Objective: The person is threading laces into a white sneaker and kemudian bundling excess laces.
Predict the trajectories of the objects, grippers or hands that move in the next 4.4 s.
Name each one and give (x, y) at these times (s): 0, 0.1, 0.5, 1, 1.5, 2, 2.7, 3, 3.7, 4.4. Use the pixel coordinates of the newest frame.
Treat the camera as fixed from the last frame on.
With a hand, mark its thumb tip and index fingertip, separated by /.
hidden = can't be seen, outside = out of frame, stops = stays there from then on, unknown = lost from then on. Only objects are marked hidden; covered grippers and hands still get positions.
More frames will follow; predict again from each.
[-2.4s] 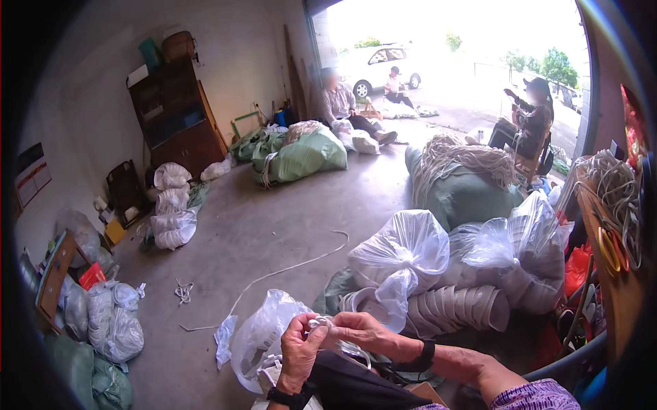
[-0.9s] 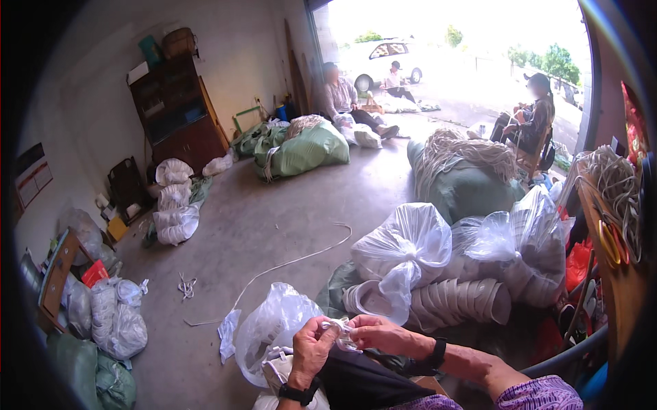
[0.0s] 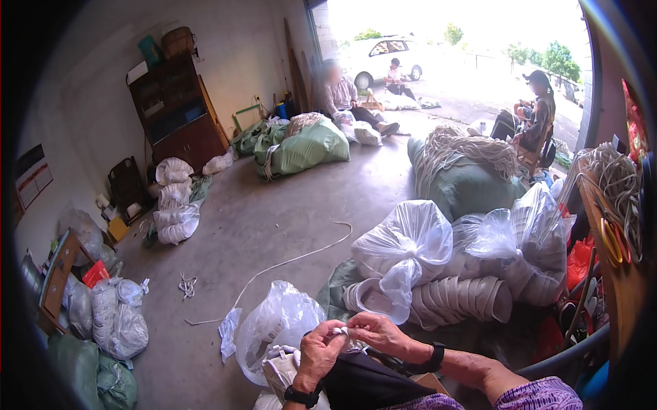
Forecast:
bundle of white shoelaces: (341, 333) (342, 335) (348, 339) (352, 343) stops
left hand: (345, 335)/(344, 326) (347, 336)/(344, 328) (347, 339)/(343, 330) (351, 340)/(350, 334) (355, 345)/(355, 335) (355, 343)/(356, 335) (354, 337)/(350, 334) (353, 341)/(351, 336) (354, 340)/(352, 334) (342, 339)/(337, 334)
right hand: (349, 333)/(348, 330) (350, 333)/(349, 330) (354, 332)/(351, 332) (359, 332)/(356, 331) (361, 334)/(358, 334) (362, 335)/(359, 334) (355, 343)/(357, 336) (363, 336)/(359, 328) (369, 341)/(365, 339) (387, 325)/(380, 324)

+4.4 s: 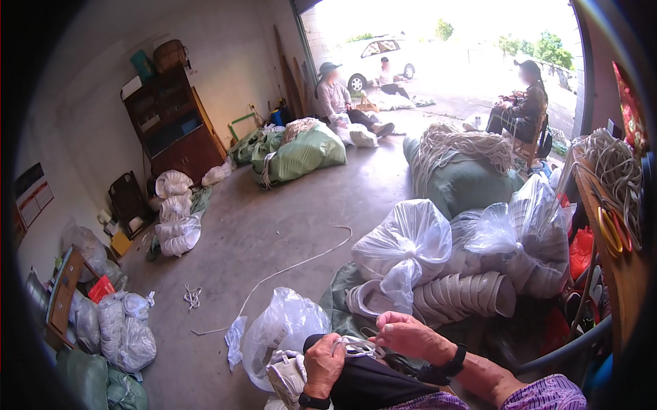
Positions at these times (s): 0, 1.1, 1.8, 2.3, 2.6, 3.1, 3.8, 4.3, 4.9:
bundle of white shoelaces: (354, 345) (354, 348) (351, 350) (338, 350) (353, 351) (350, 354) (354, 353) (353, 357) (346, 342)
left hand: (343, 342)/(338, 337) (359, 347)/(353, 342) (345, 348)/(342, 342) (327, 348)/(329, 344) (343, 350)/(348, 343) (351, 352)/(350, 345) (357, 353)/(354, 348) (351, 357)/(351, 351) (338, 342)/(341, 340)
right hand: (385, 326)/(378, 326) (364, 350)/(358, 348) (389, 324)/(385, 324) (440, 287)/(436, 287) (400, 323)/(398, 319) (359, 352)/(358, 350) (362, 349)/(360, 355) (362, 356)/(357, 360) (357, 334)/(356, 333)

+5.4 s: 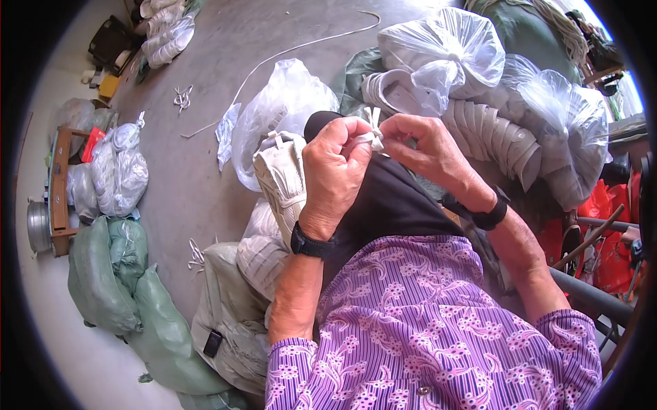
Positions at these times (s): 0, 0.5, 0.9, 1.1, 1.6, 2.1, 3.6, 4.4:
bundle of white shoelaces: (373, 133) (373, 137) (364, 135) (362, 147) (362, 153) (356, 153) (355, 187) (367, 189)
left hand: (365, 139)/(365, 130) (369, 141)/(367, 126) (379, 148)/(378, 128) (378, 151)/(377, 140) (368, 151)/(366, 142) (361, 141)/(363, 149) (365, 189)/(363, 183) (360, 185)/(365, 183)
right hand: (389, 142)/(387, 138) (392, 142)/(386, 134) (393, 136)/(387, 128) (390, 150)/(383, 137) (376, 146)/(372, 134) (370, 151)/(368, 141) (375, 187)/(367, 181) (373, 186)/(367, 174)

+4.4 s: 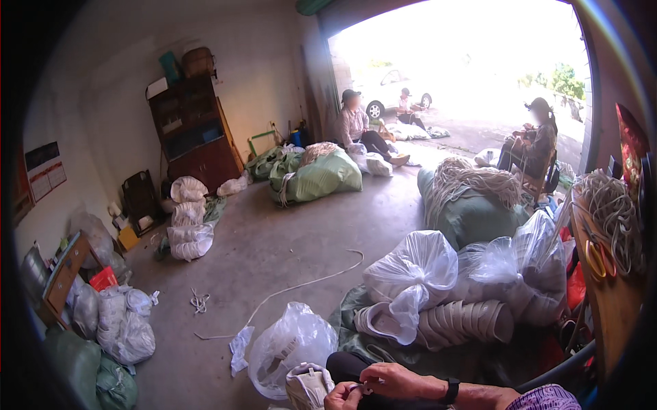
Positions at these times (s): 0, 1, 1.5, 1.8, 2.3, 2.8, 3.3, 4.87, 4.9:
bundle of white shoelaces: (363, 388) (379, 377) (377, 384) (380, 385) (369, 389) (368, 384) (369, 386) (375, 400) (376, 400)
left hand: (358, 387)/(361, 386) (370, 397)/(375, 392) (380, 395)/(380, 391) (379, 390)/(379, 385) (370, 387)/(375, 385) (365, 383)/(368, 383) (365, 386)/(367, 384) (368, 392)/(370, 387) (368, 393)/(370, 387)
right hand: (367, 386)/(362, 380) (375, 395)/(373, 391) (379, 393)/(378, 389) (380, 388)/(378, 385) (376, 391)/(379, 384) (375, 391)/(378, 383) (375, 378)/(376, 372) (373, 390)/(372, 386) (374, 390)/(372, 386)

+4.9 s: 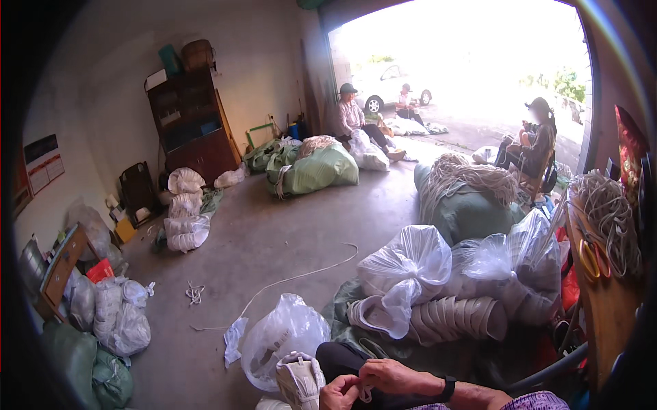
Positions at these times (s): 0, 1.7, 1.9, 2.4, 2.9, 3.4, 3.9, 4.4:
bundle of white shoelaces: (365, 392) (371, 392) (363, 381) (363, 385) (366, 380) (370, 362) (356, 349) (279, 351)
left hand: (358, 384)/(360, 378) (361, 386)/(359, 380) (360, 376)/(356, 371) (359, 380)/(355, 374) (370, 376)/(368, 372) (360, 355)/(362, 356) (340, 343)/(343, 341) (237, 334)/(249, 341)
right hand: (364, 381)/(362, 377) (365, 390)/(364, 382) (367, 379)/(363, 371) (374, 383)/(370, 376) (377, 373)/(382, 369) (378, 351)/(384, 344) (376, 346)/(370, 338) (433, 313)/(428, 312)

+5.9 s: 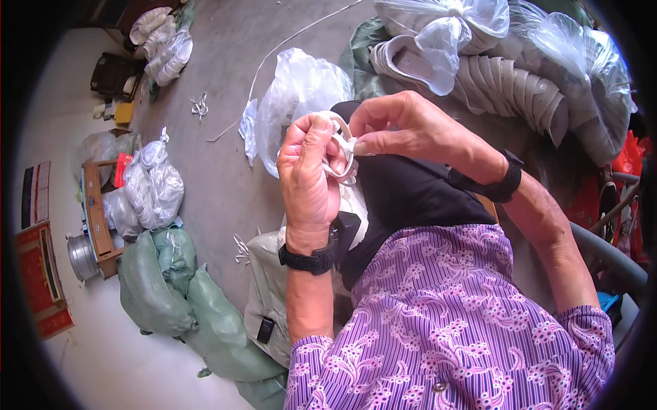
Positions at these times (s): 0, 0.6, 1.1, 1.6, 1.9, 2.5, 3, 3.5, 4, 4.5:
bundle of white shoelaces: (337, 146) (341, 144) (262, 169) (195, 214) (264, 93) (364, 95) (416, 120) (478, 84) (436, 126) hidden
single white shoelace: hidden hidden (497, 78) (514, 120) (510, 119) (496, 114) (495, 118) (494, 121) (351, 213) (325, 199)
left hand: (320, 119)/(327, 124) (313, 129)/(320, 133) (230, 159)/(239, 165) (163, 203)/(174, 207) (208, 88)/(237, 69) (330, 79)/(348, 70) (406, 100)/(407, 81) (316, 141)/(326, 130) (316, 184)/(345, 188) (214, 228)/(217, 228)
right hand: (359, 141)/(360, 136) (441, 54)/(426, 60) (610, 79)/(605, 68) (562, 79)/(557, 73) (457, 103)/(443, 73) (519, 75)/(508, 73) (415, 118)/(418, 114) (504, 73)/(505, 55) (392, 243)/(377, 239) (523, 122)/(519, 119)

